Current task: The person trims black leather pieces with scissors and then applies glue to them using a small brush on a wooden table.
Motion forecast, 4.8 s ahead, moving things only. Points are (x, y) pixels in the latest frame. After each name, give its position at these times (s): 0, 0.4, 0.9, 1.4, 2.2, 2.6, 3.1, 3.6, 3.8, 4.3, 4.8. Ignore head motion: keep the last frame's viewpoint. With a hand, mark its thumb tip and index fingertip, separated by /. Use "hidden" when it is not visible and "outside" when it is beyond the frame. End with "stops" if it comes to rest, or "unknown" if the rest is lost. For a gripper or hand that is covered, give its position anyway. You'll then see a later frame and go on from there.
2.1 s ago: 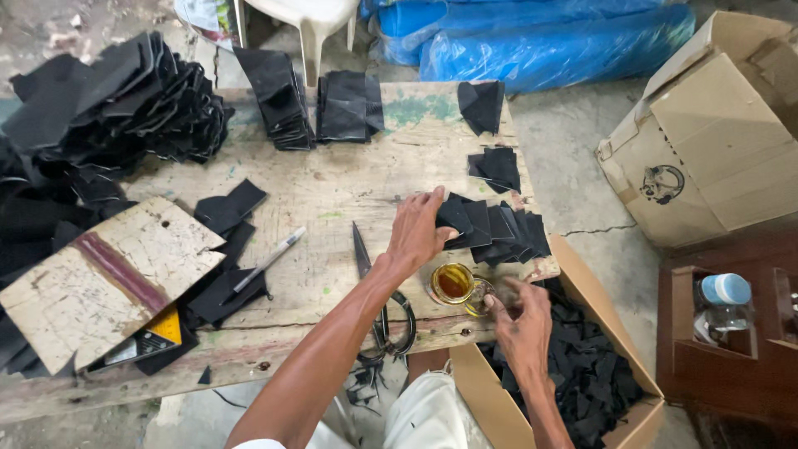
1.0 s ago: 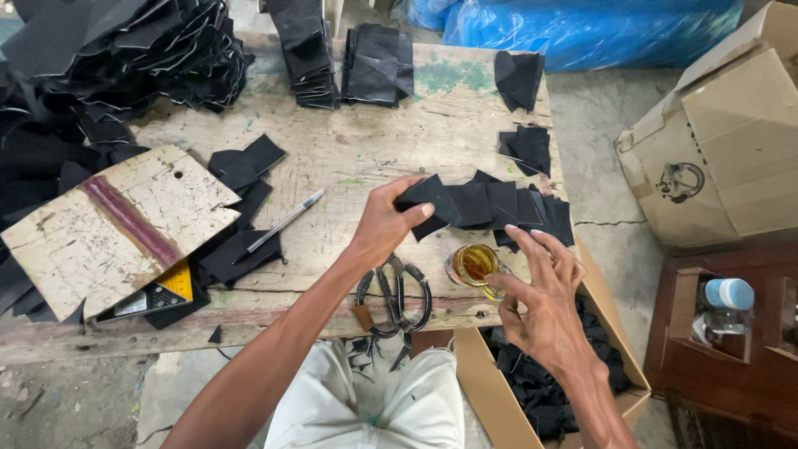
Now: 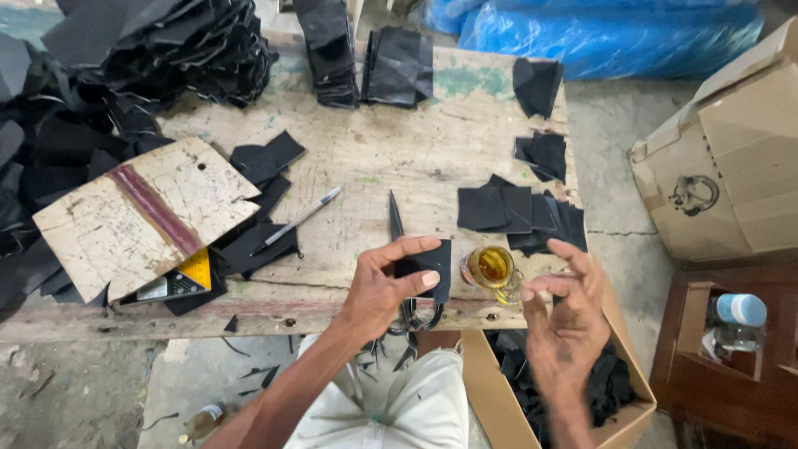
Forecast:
square black leather piece: (425, 267) (423, 285) (424, 284) (425, 277) (421, 273) (427, 282) (440, 284) (434, 160) (426, 158) stops
square black leather piece: (480, 207) (480, 207) (480, 207) (480, 207) (480, 207) (480, 207) (480, 207) (480, 207) (480, 207) (494, 211) (399, 266)
left hand: (437, 283)/(439, 250) (441, 302)/(443, 259) (441, 299)/(444, 256) (445, 299)/(439, 247) (439, 287)/(435, 240) (444, 298)/(446, 249) (449, 304)/(456, 260) (431, 163)/(435, 145) (433, 167)/(436, 145) (478, 228)/(491, 185) (406, 271)/(397, 263)
right hand: (517, 295)/(517, 281) (460, 297)/(465, 258) (460, 307)/(460, 274) (454, 320)/(459, 290) (466, 341)/(460, 305) (468, 321)/(462, 277) (476, 312)/(472, 270) (521, 311)/(503, 285) (523, 309)/(504, 285) (515, 301)/(500, 285) (522, 301)/(512, 282)

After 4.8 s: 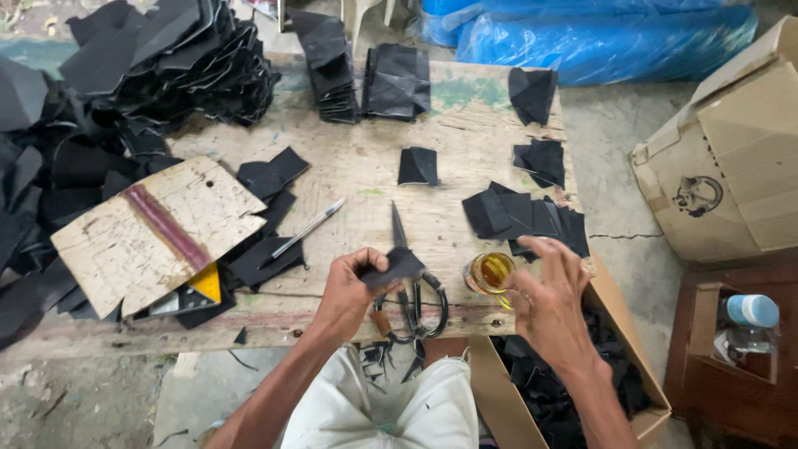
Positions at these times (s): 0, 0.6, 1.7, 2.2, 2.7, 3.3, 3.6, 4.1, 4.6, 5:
square black leather piece: (394, 267) (430, 281) (426, 264) (403, 180) (413, 157) stops
square black leather piece: (486, 213) (486, 213) (486, 213) (486, 213) (486, 213) (493, 206) (488, 202) (514, 201) (449, 258) (439, 281)
left hand: (403, 272)/(393, 265) (439, 295)/(436, 259) (437, 273)/(430, 240) (413, 183)/(408, 153) (420, 166)/(419, 146) (482, 227)/(485, 177) (486, 217)/(484, 168) (513, 189)/(513, 196) (464, 269)/(466, 248) (459, 295)/(461, 263)
right hand: (519, 297)/(508, 278) (464, 294)/(481, 253) (456, 320)/(458, 296) (511, 297)/(499, 277) (521, 302)/(504, 282) (514, 295)/(504, 285) (511, 296)/(501, 284) (509, 295)/(499, 281) (505, 287)/(515, 261) (476, 294)/(483, 248)

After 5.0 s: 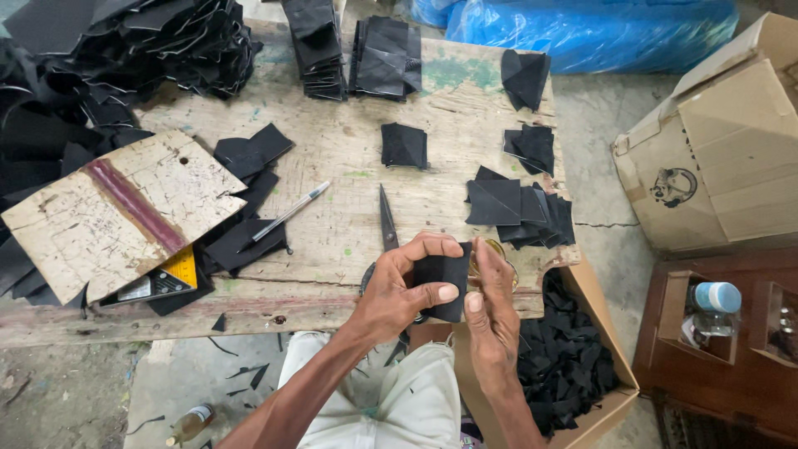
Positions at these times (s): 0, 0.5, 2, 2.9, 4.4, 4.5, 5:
black-handled metal scissors: (389, 234) (389, 234) (389, 234) hidden (294, 264) (282, 240) (282, 240)
clear ballpoint pen: (291, 212) (291, 212) (291, 212) (291, 212) (277, 167) (259, 181) (259, 181)
square black leather piece: (440, 278) (442, 273) (451, 286) (408, 150) stops
left hand: (457, 293)/(459, 260) (458, 287)/(461, 254) (463, 299)/(467, 257) (420, 137)/(419, 112) (284, 207)/(263, 186) (345, 181)/(336, 152) (479, 224)/(500, 181)
right hand: (474, 292)/(482, 245) (473, 315)/(475, 274) (492, 301)/(487, 254) (514, 298)/(483, 263) (523, 301)/(499, 278) (521, 302)/(499, 278) (511, 302)/(502, 284)

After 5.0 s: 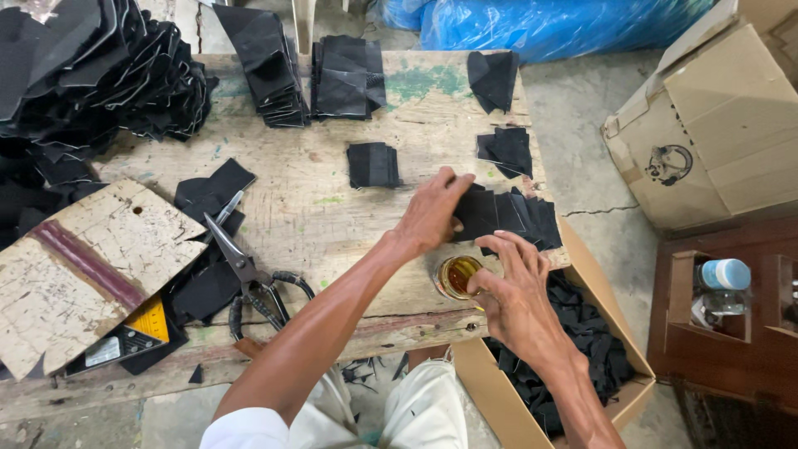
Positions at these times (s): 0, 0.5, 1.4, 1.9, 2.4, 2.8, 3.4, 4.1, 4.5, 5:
larger square black leather piece: (475, 213) (411, 241) (417, 294) (420, 292) (413, 286) (403, 276) (413, 280) (397, 257) (365, 157) (352, 159)
left hand: (453, 226)/(468, 179) (387, 254)/(391, 242) (425, 319)/(430, 276) (426, 315)/(432, 273) (420, 307)/(424, 266) (411, 296)/(411, 255) (414, 302)/(417, 260) (406, 277)/(398, 242) (366, 167)/(361, 146) (364, 167)/(348, 144)
right hand: (489, 306)/(476, 290) (516, 318)/(574, 275) (458, 311)/(471, 264) (460, 322)/(470, 279) (442, 334)/(460, 295) (435, 335)/(449, 307) (457, 340)/(460, 283) (442, 372)/(443, 327) (504, 349)/(506, 320) (501, 304)/(465, 271)

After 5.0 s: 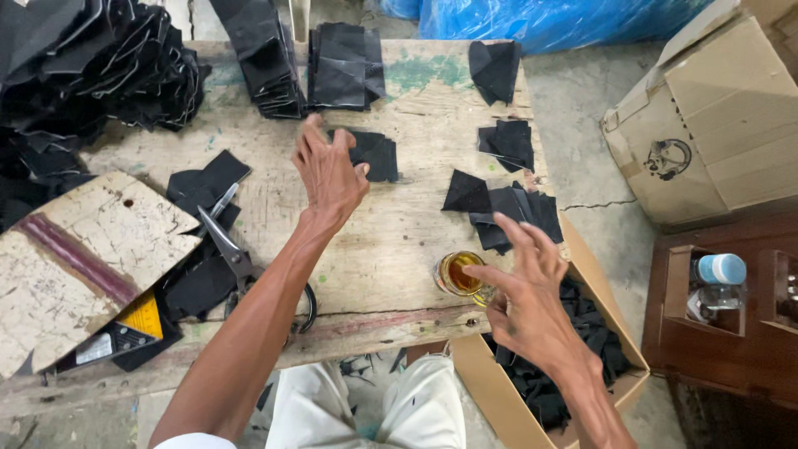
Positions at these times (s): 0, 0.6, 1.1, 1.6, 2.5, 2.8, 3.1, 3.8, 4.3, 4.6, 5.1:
small angular black leather piece: (466, 193) (466, 193) (466, 203) (448, 204) (380, 317) (391, 323) (393, 316) (378, 299) (348, 203) (356, 150) (352, 156)
left hand: (365, 168)/(349, 146) (446, 210)/(454, 172) (445, 221)/(473, 185) (434, 230)/(444, 199) (403, 334)/(399, 302) (414, 342)/(409, 311) (411, 337)/(409, 303) (403, 312)/(395, 284) (360, 212)/(352, 188) (361, 164)/(355, 143) (397, 168)/(400, 135)
right hand: (507, 310)/(471, 277) (489, 319)/(451, 282) (505, 325)/(474, 298) (490, 318)/(471, 297) (442, 355)/(449, 306) (429, 361)/(437, 299) (434, 373)/(439, 314) (425, 386)/(427, 344) (480, 333)/(471, 305) (490, 315)/(466, 294) (488, 325)/(467, 298)

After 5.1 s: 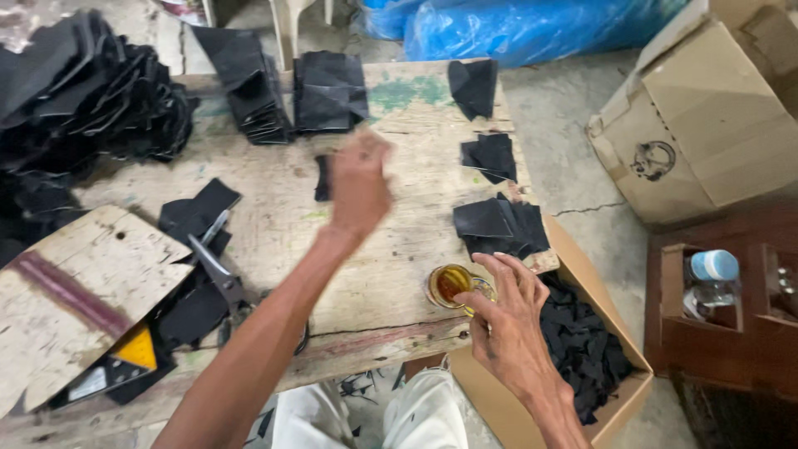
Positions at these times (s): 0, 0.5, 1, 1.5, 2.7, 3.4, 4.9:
tapered black leather piece: (480, 220) (486, 225) (468, 213) (391, 337) (371, 363) (371, 352) (368, 334)
left hand: (388, 177)/(391, 145) (466, 245)/(479, 191) (458, 239)/(462, 182) (372, 357)/(407, 339) (398, 362)/(400, 313) (397, 349)/(395, 302) (392, 330)/(383, 287)
right hand: (481, 325)/(459, 300) (472, 319)/(462, 303) (484, 326)/(474, 306) (422, 323)/(453, 260) (429, 360)/(424, 321) (423, 374)/(423, 340) (443, 398)/(424, 343)

